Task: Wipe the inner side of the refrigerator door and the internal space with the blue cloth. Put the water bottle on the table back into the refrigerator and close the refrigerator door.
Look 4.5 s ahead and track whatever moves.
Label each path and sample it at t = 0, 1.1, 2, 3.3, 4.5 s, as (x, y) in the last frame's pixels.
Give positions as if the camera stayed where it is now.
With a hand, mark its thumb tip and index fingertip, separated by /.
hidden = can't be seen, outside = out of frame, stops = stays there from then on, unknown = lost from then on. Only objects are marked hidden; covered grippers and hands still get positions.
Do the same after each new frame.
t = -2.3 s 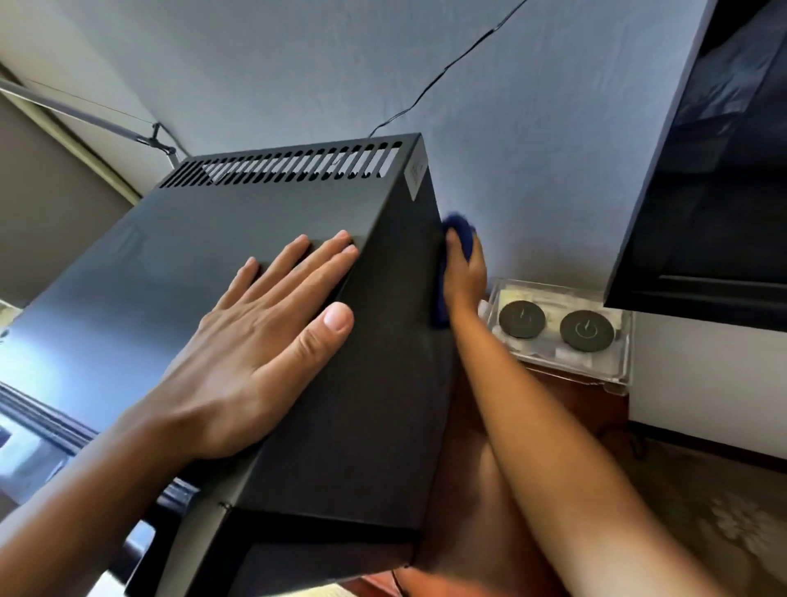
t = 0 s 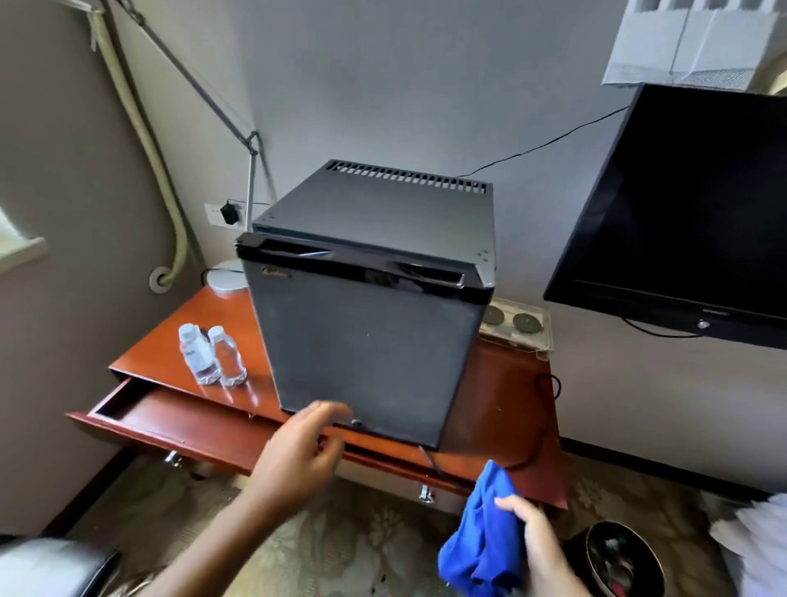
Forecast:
blue cloth: (483, 537) (469, 410) stops
mini refrigerator door: (363, 345) (363, 337) (324, 429) (518, 468) (518, 468)
clear water bottle with white cap: (226, 356) (226, 356) (226, 356) (226, 356) (275, 353)
left hand: (336, 436)/(350, 419) (278, 293)/(283, 244) (199, 343)/(253, 298) (178, 393)/(191, 351) (274, 372)/(288, 355)
right hand: (509, 513)/(503, 513) (306, 265)/(298, 251) (249, 306)/(292, 311) (230, 389)/(241, 356) (254, 356)/(288, 327)

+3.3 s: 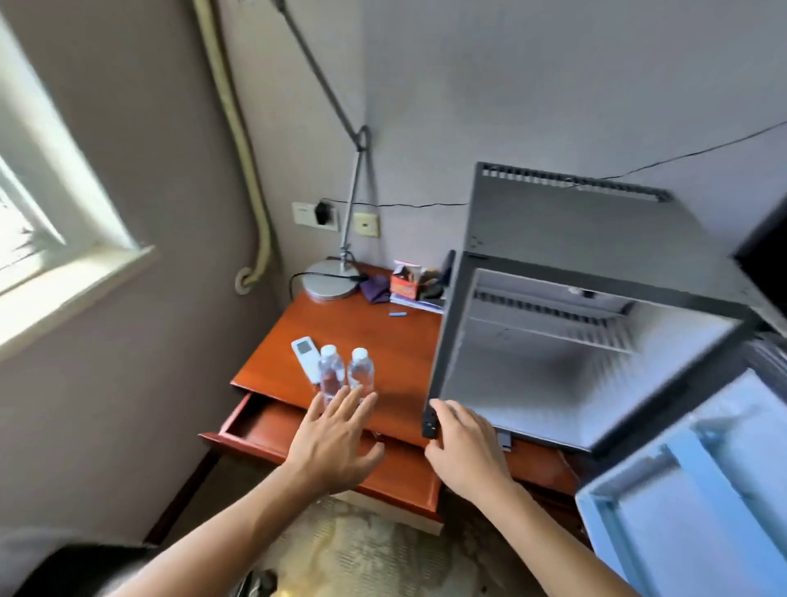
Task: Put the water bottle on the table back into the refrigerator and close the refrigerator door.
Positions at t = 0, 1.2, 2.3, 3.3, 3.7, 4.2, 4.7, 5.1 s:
clear water bottle with white cap: (360, 373) (463, 393) (478, 351) (483, 347) stops
clear water bottle with white cap: (331, 373) (331, 373) (331, 373) (327, 376) (436, 437) (539, 365) (519, 353) (528, 353)
left hand: (383, 443)/(374, 389) (465, 414)/(462, 389) (503, 405)/(494, 363) (306, 414)/(295, 374) (400, 446)/(406, 406) (537, 413)/(536, 362) (531, 401)/(518, 350) (521, 426)/(509, 359)
right hand: (433, 437)/(431, 396) (447, 397)/(475, 362) (472, 358)/(496, 346) (327, 378)/(323, 360) (431, 434)/(445, 417) (533, 366)/(542, 353) (516, 349)/(538, 330) (528, 398)/(540, 364)

